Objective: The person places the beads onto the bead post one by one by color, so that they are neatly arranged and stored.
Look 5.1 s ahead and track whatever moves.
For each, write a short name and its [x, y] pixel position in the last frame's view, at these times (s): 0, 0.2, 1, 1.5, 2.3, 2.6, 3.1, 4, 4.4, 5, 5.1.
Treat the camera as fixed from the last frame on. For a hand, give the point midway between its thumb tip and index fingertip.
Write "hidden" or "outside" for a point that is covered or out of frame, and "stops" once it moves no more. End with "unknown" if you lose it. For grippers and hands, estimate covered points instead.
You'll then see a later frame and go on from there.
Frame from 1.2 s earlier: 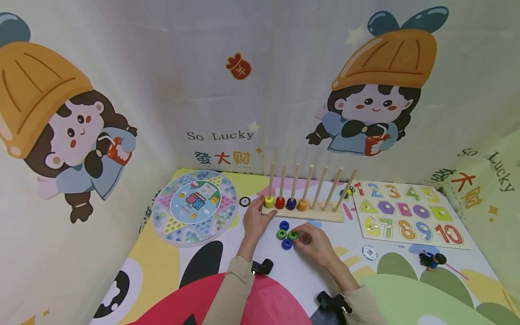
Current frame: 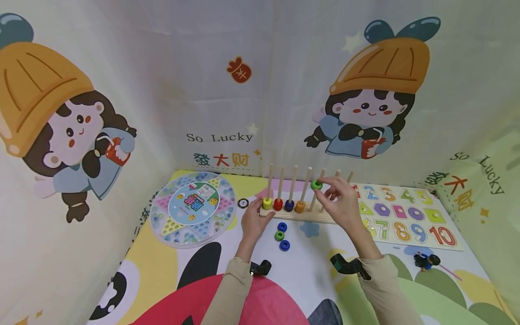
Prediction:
green ring bead: [316, 185] [326, 172] [310, 209] stops
green ring bead: [279, 236] [279, 236] [279, 236] [279, 236] [280, 234] [281, 233] [296, 215] [325, 167] [316, 192] [312, 205] [312, 205]
right hand: [318, 187] [328, 175] [327, 175] [298, 216] [280, 236] [281, 235] [296, 217] [328, 167] [328, 168] [292, 216] [288, 221]

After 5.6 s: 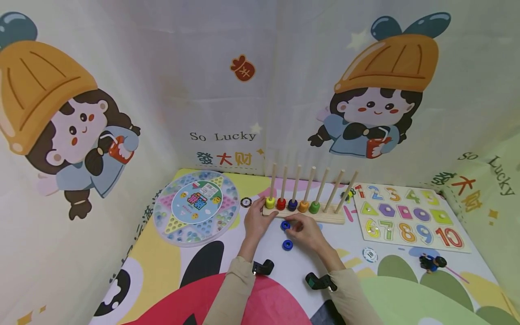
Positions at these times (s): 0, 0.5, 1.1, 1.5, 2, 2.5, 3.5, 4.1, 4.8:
blue ring bead: [285, 226] [289, 223] [304, 209] [324, 188] [344, 169] [338, 177] [325, 210] stops
right hand: [286, 228] [288, 227] [305, 211] [326, 191] [346, 169] [346, 171] [304, 222] [286, 245] [292, 237]

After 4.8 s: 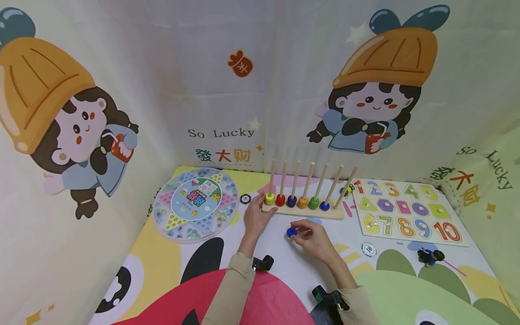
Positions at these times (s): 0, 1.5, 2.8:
blue ring bead: [292, 232] [321, 189] [329, 197]
right hand: [292, 234] [323, 191] [346, 165]

